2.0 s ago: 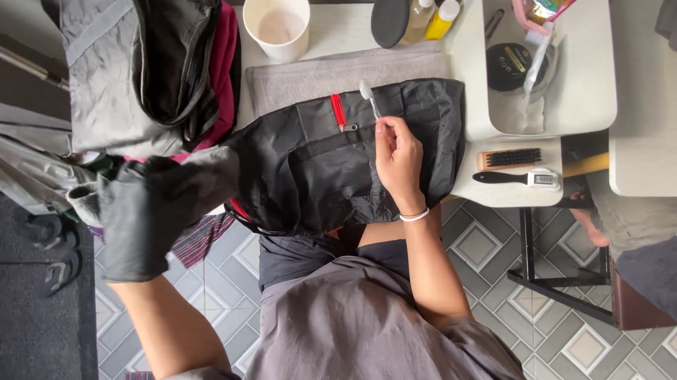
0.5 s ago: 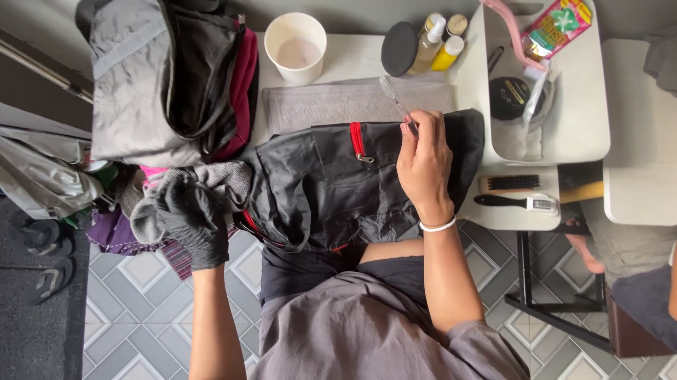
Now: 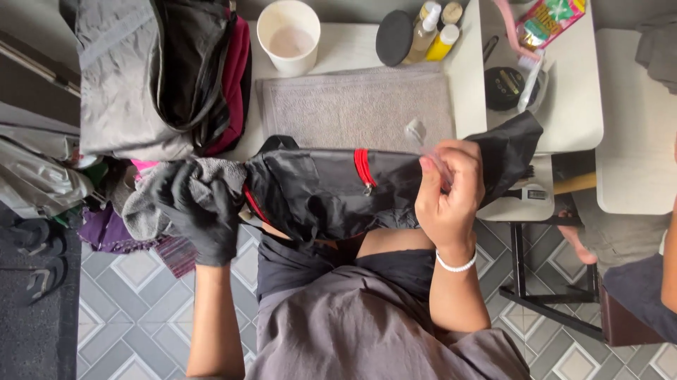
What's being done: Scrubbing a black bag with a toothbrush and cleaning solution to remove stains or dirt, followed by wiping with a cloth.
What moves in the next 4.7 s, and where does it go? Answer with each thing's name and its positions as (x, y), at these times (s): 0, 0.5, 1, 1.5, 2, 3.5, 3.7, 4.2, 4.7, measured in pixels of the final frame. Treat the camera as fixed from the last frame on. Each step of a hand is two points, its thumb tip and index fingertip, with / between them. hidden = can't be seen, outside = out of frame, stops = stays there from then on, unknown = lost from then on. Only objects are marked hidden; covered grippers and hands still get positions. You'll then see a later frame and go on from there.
black bag with red zipper: (365, 190) (392, 196) (334, 181) (330, 178) (325, 177) (335, 180) stops
white-headed toothbrush: (428, 151) (480, 157) (336, 78) (354, 78) (295, 42) (354, 148) (350, 153) (363, 143) (380, 134)
left hand: (218, 176)/(189, 162) (337, 208)/(322, 197) (274, 174)/(265, 172) (318, 132)/(303, 122) (314, 133)/(318, 115) (306, 131)/(305, 127) stops
right hand: (424, 156)/(435, 157) (466, 158)/(478, 159) (345, 93)/(348, 89) (355, 91)/(355, 81) (303, 42)/(317, 52) (368, 164)/(359, 150) (363, 168)/(354, 154) (373, 160)/(366, 146) (389, 151)/(383, 142)

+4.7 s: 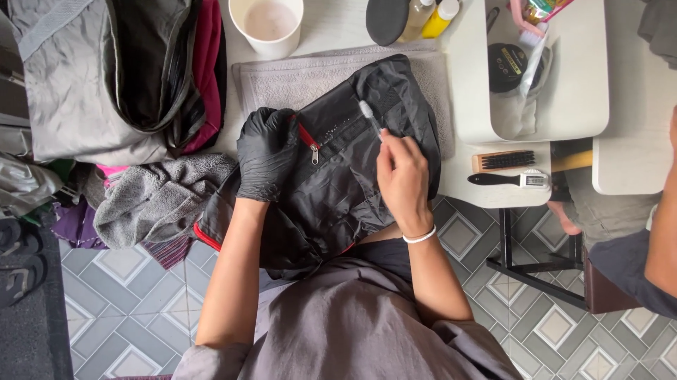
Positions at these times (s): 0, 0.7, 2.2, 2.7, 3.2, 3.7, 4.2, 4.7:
white-headed toothbrush: (377, 127) (365, 125) (333, 127) (328, 127) (321, 132) (327, 144) (338, 159) (344, 154)
right hand: (387, 145)/(381, 135) (376, 142)/(369, 135) (342, 144)/(335, 134) (339, 138)/(331, 133) (329, 141)/(321, 137) (337, 156)/(331, 153) (350, 171)/(344, 170) (355, 166)/(349, 163)

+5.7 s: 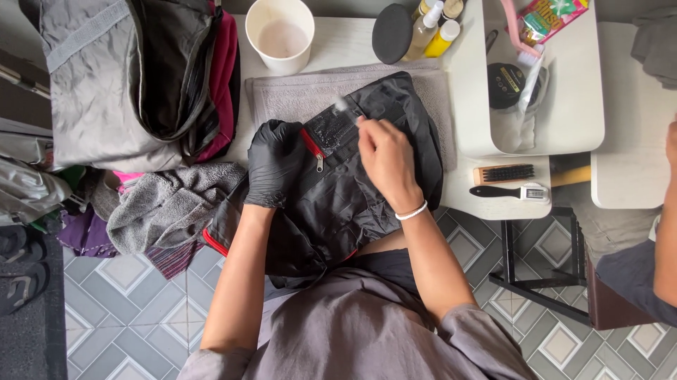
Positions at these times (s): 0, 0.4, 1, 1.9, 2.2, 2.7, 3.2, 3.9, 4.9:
white-headed toothbrush: (357, 117) (358, 129) (360, 149) (372, 142) (378, 135) (352, 138) (360, 115) (355, 146) (341, 146)
left hand: (300, 139)/(302, 130) (301, 139)/(303, 130) (301, 141)/(302, 130) (301, 139)/(302, 128) (301, 140)/(302, 129) (302, 137)/(298, 124) (297, 137)/(293, 121) stops
right hand: (360, 130)/(356, 132) (365, 142)/(361, 140) (370, 162)/(364, 157) (380, 153)/(376, 156) (386, 149)/(381, 151) (358, 152)/(354, 149) (368, 129)/(362, 128) (361, 158)/(359, 161) (347, 159)/(342, 157)

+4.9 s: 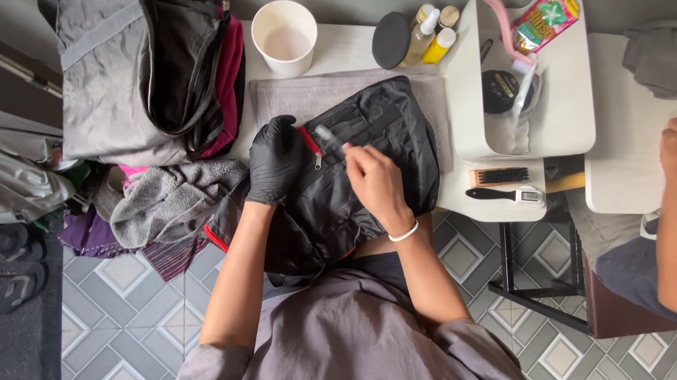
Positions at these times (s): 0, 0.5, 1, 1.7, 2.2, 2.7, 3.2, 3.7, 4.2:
white-headed toothbrush: (342, 147) (371, 126) (383, 121) (392, 119) (396, 115) (395, 116) (392, 117) stops
gray terry cloth: (175, 203) (175, 203) (181, 197) (295, 139) (327, 112) (299, 108) (163, 166) (288, 148) (180, 187)
left hand: (295, 135)/(292, 121) (279, 150)/(275, 131) (197, 200)/(171, 192) (339, 137)/(328, 114) (367, 150)/(374, 134) (347, 113)/(344, 100) (200, 161)/(204, 167) (326, 169)/(335, 145) (230, 186)/(222, 173)
right hand: (348, 159)/(343, 157) (379, 140)/(375, 131) (391, 137)/(385, 128) (397, 137)/(394, 127) (401, 134)/(398, 124) (401, 134)/(397, 125) (398, 135)/(394, 126) (395, 136)/(391, 129) (394, 137)/(390, 129)

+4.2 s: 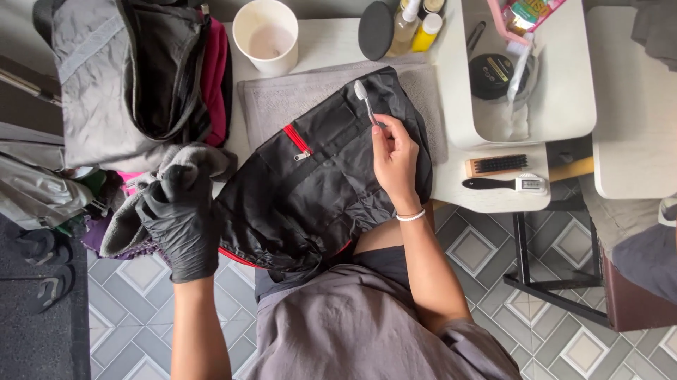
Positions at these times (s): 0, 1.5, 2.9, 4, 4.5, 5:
white-headed toothbrush: (370, 112) (278, 49) (345, 166) (356, 164) (352, 158) (352, 155)
gray terry cloth: (169, 190) (183, 196) stops
left hand: (215, 187)/(204, 175) (282, 155)/(268, 128) (313, 179)/(298, 130) stops
right hand: (378, 129)/(373, 121) (290, 46)/(299, 56) (356, 180)/(346, 166) (367, 182)/(357, 168) (365, 177)/(355, 165) (364, 171)/(354, 157)

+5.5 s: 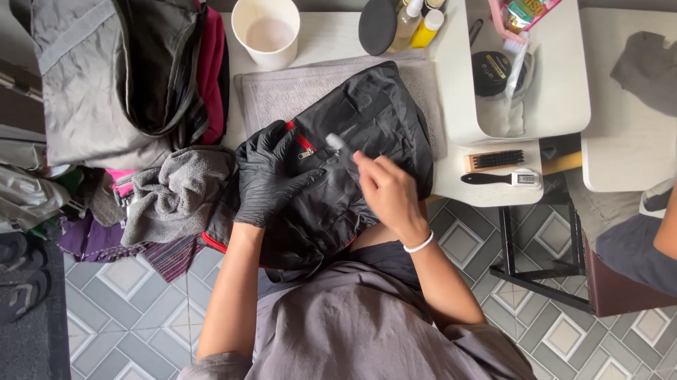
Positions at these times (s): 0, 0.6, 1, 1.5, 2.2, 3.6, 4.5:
white-headed toothbrush: (351, 154) (345, 163) (357, 155) (355, 161) (375, 103) (380, 102) (373, 104)
gray terry cloth: (178, 193) (178, 193) (178, 193) (189, 181) (186, 169) (149, 207) (148, 206)
left hand: (316, 174)/(301, 125) (319, 174)/(303, 125) (310, 178)/(301, 130) (192, 187)/(161, 178) (151, 195)/(152, 211) (156, 224)/(141, 214) (250, 189)/(239, 165)
right hand: (363, 170)/(354, 159) (356, 180)/(346, 172) (366, 171)/(357, 160) (371, 169)/(360, 162) (383, 121)/(375, 109) stops

